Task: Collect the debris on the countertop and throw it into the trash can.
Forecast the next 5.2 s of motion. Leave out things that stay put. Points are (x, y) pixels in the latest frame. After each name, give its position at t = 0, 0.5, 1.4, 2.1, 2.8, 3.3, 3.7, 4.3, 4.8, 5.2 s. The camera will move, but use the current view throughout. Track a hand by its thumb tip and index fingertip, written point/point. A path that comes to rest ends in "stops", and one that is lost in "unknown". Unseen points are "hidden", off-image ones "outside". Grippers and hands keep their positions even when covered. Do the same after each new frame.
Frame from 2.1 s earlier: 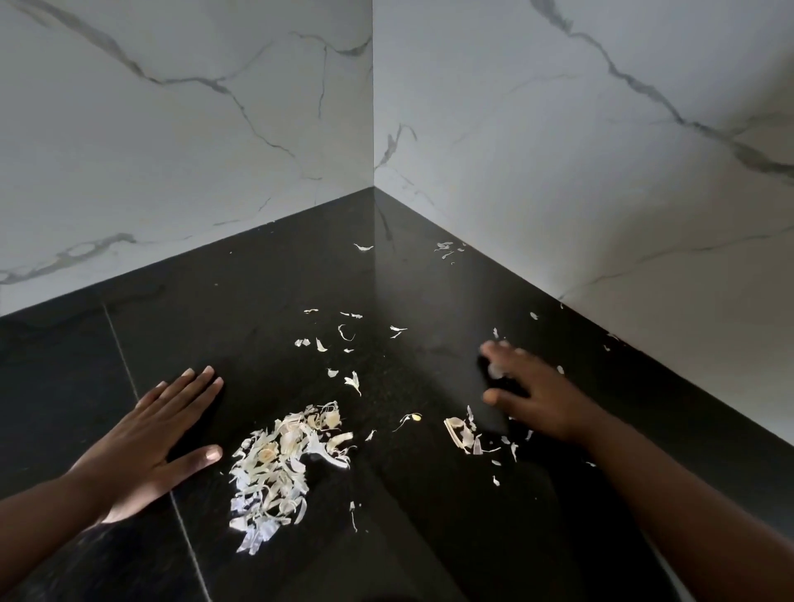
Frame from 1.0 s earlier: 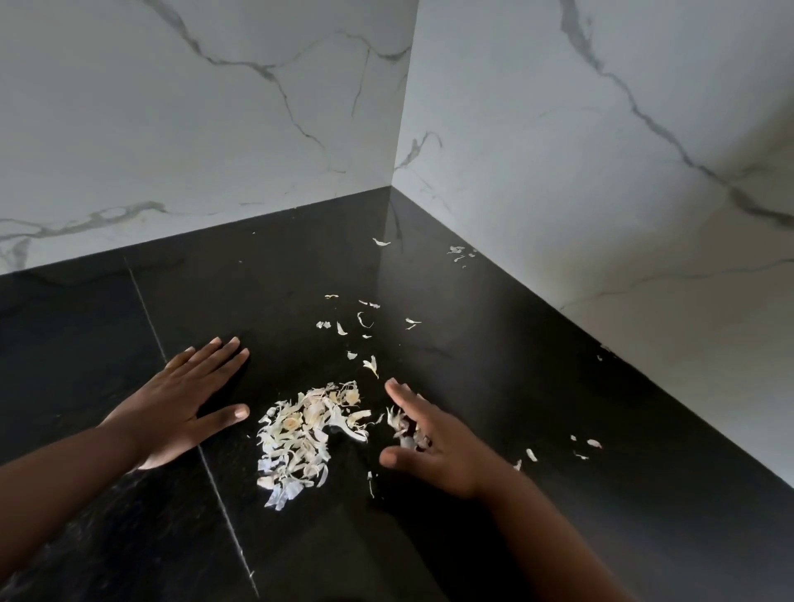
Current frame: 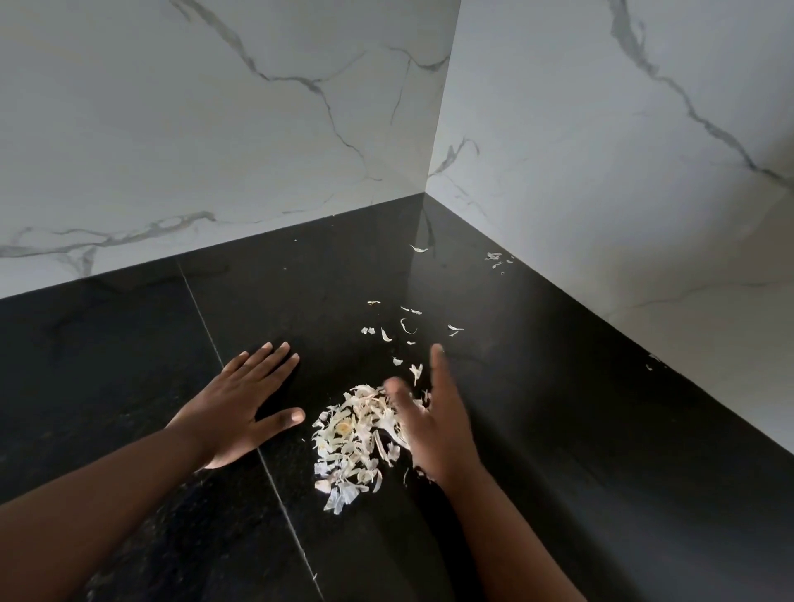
pile of garlic peels: (356, 441) (372, 438) (376, 435) (377, 431) (377, 431) (377, 431) (377, 469) (393, 450) (403, 438) (400, 448)
left hand: (298, 413)/(295, 348) (300, 410)/(300, 350) (299, 403)/(300, 350) (299, 405)/(303, 352) (300, 402)/(302, 348) (301, 400)/(301, 346) (299, 402)/(299, 349) (288, 391)/(297, 347) (290, 402)/(298, 349) (363, 469)/(359, 373)
right hand: (383, 385)/(429, 341) (410, 336)/(434, 296) (360, 382)/(328, 383) (472, 262)/(485, 259) (397, 228)/(404, 218) (364, 341)/(344, 327) (343, 442)/(321, 417) (202, 535)/(256, 453) (296, 494)/(358, 422) (359, 535)/(432, 401)

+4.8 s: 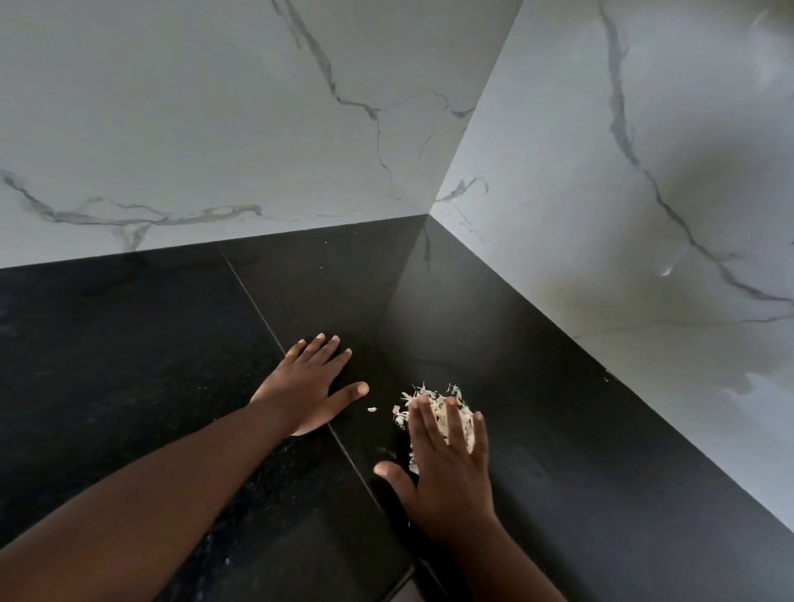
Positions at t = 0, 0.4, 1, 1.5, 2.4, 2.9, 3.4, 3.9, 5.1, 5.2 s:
pile of garlic peels: (439, 422) (436, 430) (434, 432) (473, 506) (505, 562) (518, 577) (507, 570) (457, 528) stops
left hand: (363, 385)/(350, 341) (430, 440)/(410, 365) (473, 471)/(439, 378) (524, 555)/(479, 442) (507, 528)/(470, 458) (511, 509)/(484, 469) (394, 589)/outside outside outside outside
right hand: (380, 458)/(414, 406) (426, 493)/(474, 391) (431, 467)/(437, 377) (454, 524)/(474, 440) outside/(556, 509) (553, 594)/(593, 528) outside/(533, 512) (426, 556)/(455, 469) (448, 509)/(463, 534) (448, 514)/(468, 546)

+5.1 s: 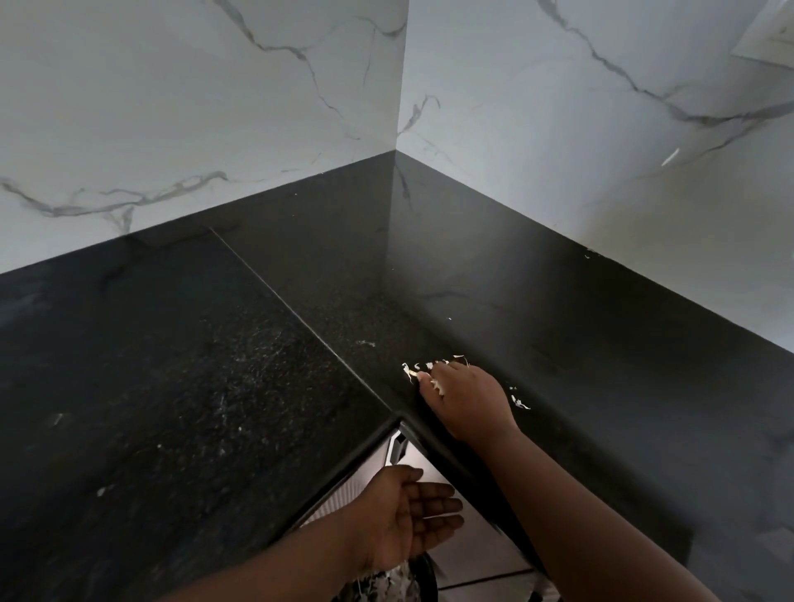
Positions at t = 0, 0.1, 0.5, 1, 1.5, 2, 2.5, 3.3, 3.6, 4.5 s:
pile of garlic peels: (438, 385) (439, 390) (494, 387) (401, 569) (386, 573) (397, 582) stops
small bunch of garlic peel scraps: hidden hidden (471, 402) (471, 402) (471, 402) (471, 402) (471, 402) (495, 398) (497, 405) (464, 369)
left hand: (424, 479)/(454, 502) (420, 480)/(451, 501) (415, 473)/(448, 479) (375, 530)/(403, 533) (359, 558)/(382, 582) (326, 549)/(353, 579) (454, 554)/(456, 518) (523, 416)/(471, 355) (475, 393)/(444, 343) (417, 367)/(398, 316)
right hand: (422, 373)/(440, 392) (423, 378)/(444, 399) (455, 352)/(472, 388) (370, 527)/(371, 548) (390, 559)/(375, 575) (400, 592)/(390, 573) (430, 557)/(430, 538) (576, 467)/(548, 440) (518, 449)/(570, 371) (449, 304)/(459, 282)

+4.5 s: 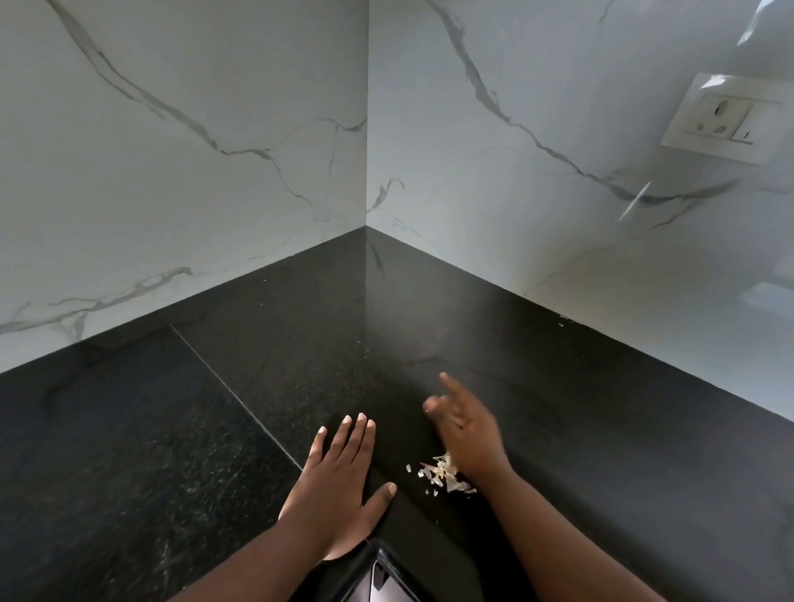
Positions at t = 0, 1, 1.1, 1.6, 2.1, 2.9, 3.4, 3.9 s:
small bunch of garlic peel scraps: (444, 475) (454, 541) (454, 541) hidden hidden outside outside outside
left hand: (391, 480)/(370, 417) outside outside (419, 554)/outside (407, 548)/(449, 599) (405, 567)/(435, 590) outside outside
right hand: (422, 402)/(432, 373) (468, 460)/(453, 458) (454, 459)/(438, 453) (399, 547)/(386, 503) outside outside outside outside/(477, 545)

